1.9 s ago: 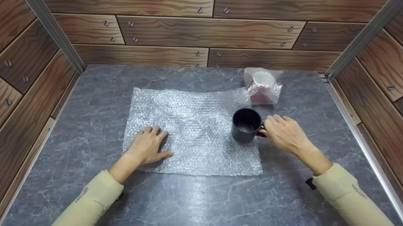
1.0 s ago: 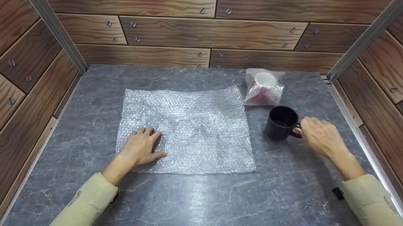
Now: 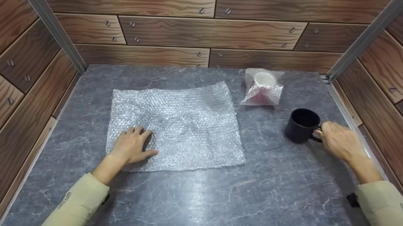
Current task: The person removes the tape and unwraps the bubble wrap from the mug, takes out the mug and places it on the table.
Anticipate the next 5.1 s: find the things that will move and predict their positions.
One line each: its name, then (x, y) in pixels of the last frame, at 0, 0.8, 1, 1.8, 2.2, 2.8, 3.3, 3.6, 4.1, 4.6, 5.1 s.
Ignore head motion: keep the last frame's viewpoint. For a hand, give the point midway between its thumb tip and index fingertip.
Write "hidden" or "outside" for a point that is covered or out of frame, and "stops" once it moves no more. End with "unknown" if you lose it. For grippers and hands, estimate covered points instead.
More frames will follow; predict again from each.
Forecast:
black mug: (302, 126) (315, 136) (316, 138) (326, 163) stops
large bubble wrap sheet: (176, 129) (175, 129) (175, 128) (174, 128) (173, 128) (173, 128) (173, 127) (172, 127) (170, 127) (167, 127) (163, 127)
red mug with white interior: (263, 88) (263, 88) (263, 88) (263, 88) (263, 88) (263, 88) (263, 88) (263, 88) (263, 88) (263, 88) outside
small bubble wrap piece: (263, 89) (263, 89) (263, 89) (263, 89) (263, 89) (263, 89) (263, 89) (263, 89) (263, 89) (263, 89) outside
left hand: (162, 143) (163, 143) (163, 143) (163, 144) (162, 144) (162, 144) (161, 145) (161, 145) (160, 146) (159, 148) (157, 150)
right hand: (325, 136) (336, 147) (336, 148) (341, 160) (343, 158) (325, 151) (311, 146) (307, 148) (304, 157) (306, 177) (305, 205)

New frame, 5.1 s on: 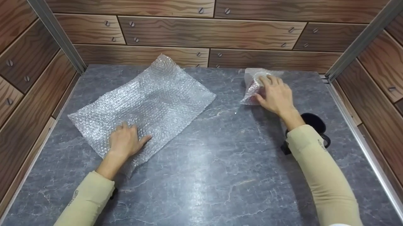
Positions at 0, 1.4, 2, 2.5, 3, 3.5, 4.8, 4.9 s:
large bubble wrap sheet: (142, 113) (139, 114) (137, 116) (135, 117) (132, 118) (128, 118) (125, 122) (125, 122)
red mug with white interior: (259, 87) (255, 92) (265, 121) (270, 158) (268, 193) outside outside outside
small bubble wrap piece: (255, 87) (251, 90) (262, 119) (267, 154) (265, 189) outside outside outside
left hand: (150, 133) (146, 142) (147, 143) (146, 145) (145, 146) stops
right hand: (263, 90) (266, 94) (281, 114) (292, 138) (296, 155) (296, 179) (285, 225) (284, 225)

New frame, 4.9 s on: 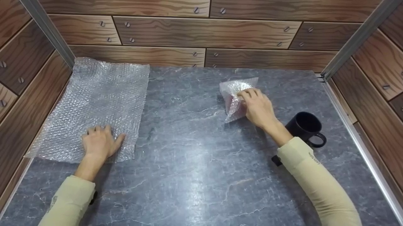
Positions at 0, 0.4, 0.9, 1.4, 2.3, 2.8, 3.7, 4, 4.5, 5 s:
red mug with white interior: (237, 101) (237, 104) (234, 106) (231, 109) (226, 114) (223, 118) (222, 122) stops
small bubble wrap piece: (235, 99) (234, 102) (231, 105) (229, 108) (224, 113) (222, 117) (221, 122) stops
left hand: (125, 133) (125, 133) (123, 133) (137, 126) (185, 120) (205, 121) (223, 124) stops
right hand: (246, 102) (245, 106) (242, 109) (240, 112) (236, 118) (233, 122) (230, 128) (229, 128) (229, 129) (236, 127)

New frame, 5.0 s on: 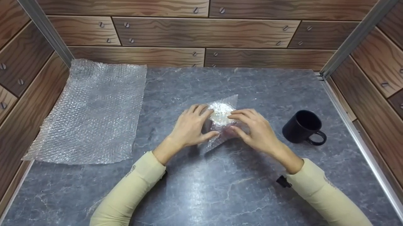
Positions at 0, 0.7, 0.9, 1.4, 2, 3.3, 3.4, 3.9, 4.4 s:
left hand: (222, 124) (222, 124) (222, 124) (222, 124) (222, 124) (220, 124) (220, 124) (223, 131) (226, 135)
right hand: (234, 126) (241, 120) (240, 121) (240, 122) (238, 122) (233, 124) stops

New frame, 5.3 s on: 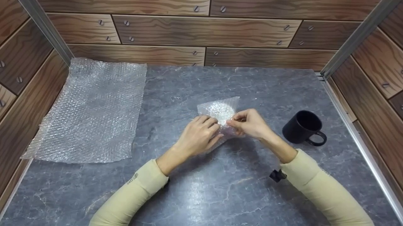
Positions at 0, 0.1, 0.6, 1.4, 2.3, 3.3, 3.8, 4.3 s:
left hand: (226, 133) (226, 133) (227, 132) (226, 132) (225, 132) (217, 122) (216, 119) (215, 118)

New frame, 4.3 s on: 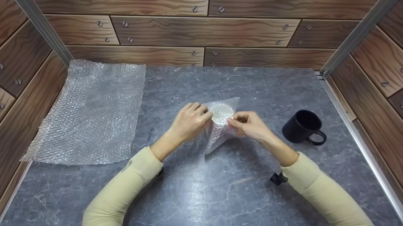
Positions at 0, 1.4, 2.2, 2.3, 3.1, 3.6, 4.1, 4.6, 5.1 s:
small bubble wrap piece: (220, 123) (218, 126) (217, 126) (216, 125) (212, 122) (211, 119) (209, 118) stops
left hand: (215, 119) (212, 120) (206, 112) (205, 109) (201, 99) (197, 95) (193, 94) (188, 94) (187, 94)

